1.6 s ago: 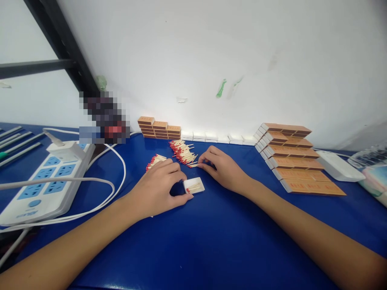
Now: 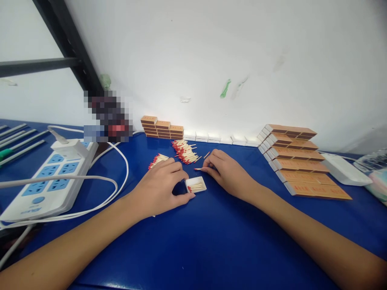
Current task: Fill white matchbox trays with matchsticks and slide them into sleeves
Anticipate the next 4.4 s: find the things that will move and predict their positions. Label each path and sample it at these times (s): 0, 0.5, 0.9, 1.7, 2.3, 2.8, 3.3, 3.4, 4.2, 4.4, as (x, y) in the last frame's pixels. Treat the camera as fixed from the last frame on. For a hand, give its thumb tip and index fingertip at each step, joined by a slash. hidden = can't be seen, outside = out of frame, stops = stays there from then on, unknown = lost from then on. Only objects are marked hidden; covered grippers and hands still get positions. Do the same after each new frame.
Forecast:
small bunch of matchsticks: hidden hidden hidden (201, 163) (202, 170) (204, 172) (205, 175) (205, 174) (208, 175) (208, 175)
right hand: (203, 167)/(205, 170) (202, 168)/(201, 168) (208, 161)/(211, 163) (203, 161)/(204, 161) (204, 164)/(205, 168) (209, 168)/(210, 172) (210, 170)/(212, 175) (210, 169)/(213, 175) (214, 173)/(216, 174) (214, 172)/(216, 177)

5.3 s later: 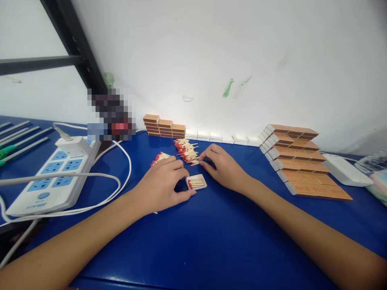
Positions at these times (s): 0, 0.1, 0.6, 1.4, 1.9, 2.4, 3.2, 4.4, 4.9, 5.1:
red-tipped matchstick: (195, 164) (196, 165) (199, 166) (198, 169) (196, 180) hidden hidden hidden hidden hidden
red-tipped matchstick: hidden hidden hidden hidden hidden hidden hidden (196, 167) (199, 168) (197, 179)
right hand: (202, 162)/(199, 163) (203, 162)/(202, 164) (213, 163)/(214, 166) (204, 168)/(205, 170) (203, 177)/(204, 180) (209, 165)/(212, 168) (200, 173)/(202, 176) (202, 168)/(204, 169) (206, 167)/(207, 170) (205, 175)/(206, 179)

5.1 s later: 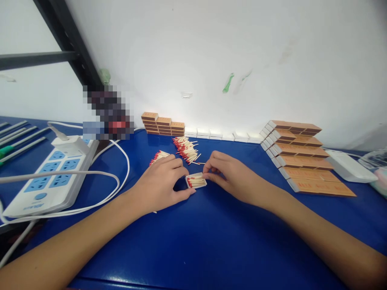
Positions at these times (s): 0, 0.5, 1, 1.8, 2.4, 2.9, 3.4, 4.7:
red-tipped matchstick: hidden hidden (193, 162) (191, 165) (201, 170) (196, 179) hidden hidden
red-tipped matchstick: hidden hidden hidden hidden hidden hidden (197, 160) (203, 166)
right hand: (205, 173)/(206, 177) (206, 161)/(209, 165) (198, 162)/(201, 167) (196, 166)/(199, 168) (208, 168)/(210, 173) (200, 180)/(204, 183) (205, 161)/(196, 160) (209, 166)/(210, 168)

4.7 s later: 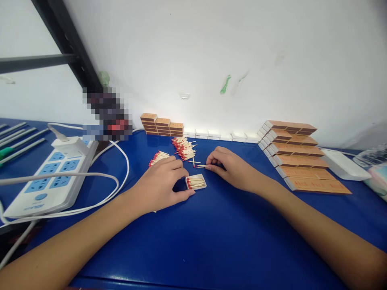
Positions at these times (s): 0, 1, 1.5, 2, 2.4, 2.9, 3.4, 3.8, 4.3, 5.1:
red-tipped matchstick: (197, 163) (194, 165) (198, 167) (194, 176) hidden hidden hidden hidden hidden hidden
red-tipped matchstick: hidden hidden hidden hidden hidden hidden hidden (191, 162) (194, 165) (192, 172)
right hand: (207, 165)/(209, 168) (200, 163)/(196, 165) (203, 164)/(206, 169) (200, 173)/(202, 179) (199, 175)/(200, 179) (198, 175)/(197, 178) (198, 161)/(193, 160) (197, 161)/(195, 162) (199, 164)/(200, 167) (198, 168)/(199, 172)

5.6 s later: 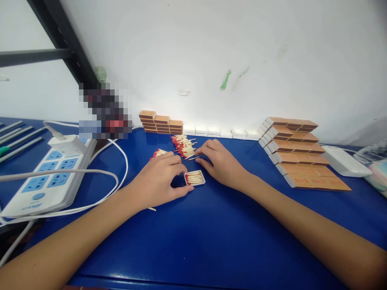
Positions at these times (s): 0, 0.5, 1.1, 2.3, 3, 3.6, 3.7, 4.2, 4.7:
red-tipped matchstick: (192, 157) (193, 160) (190, 170) hidden hidden hidden hidden hidden hidden
right hand: (199, 159)/(196, 158) (199, 158)/(199, 161) (196, 172)/(198, 176) (197, 161)/(200, 163) (198, 160)/(190, 156) (199, 160)/(197, 162) (199, 160)/(198, 163) (199, 159)/(199, 164) (199, 165)/(202, 169)

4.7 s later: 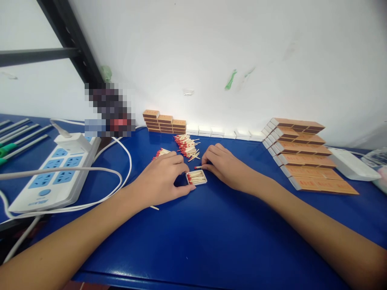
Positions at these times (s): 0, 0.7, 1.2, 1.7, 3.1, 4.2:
white matchbox tray: (197, 177) (199, 184) (202, 193) (200, 189) (197, 179) (199, 183)
red-tipped matchstick: hidden hidden (192, 160) (199, 169) (196, 177) hidden
left hand: (194, 186)/(188, 176) (196, 192)/(190, 181) (196, 202)/(192, 191) (195, 197)/(191, 186) (194, 187)/(187, 179) (195, 192)/(190, 181)
right hand: (202, 165)/(205, 169) (201, 162)/(203, 166) (194, 164)/(197, 167) (204, 166)/(201, 169) (203, 178)/(202, 181) (204, 161)/(205, 163)

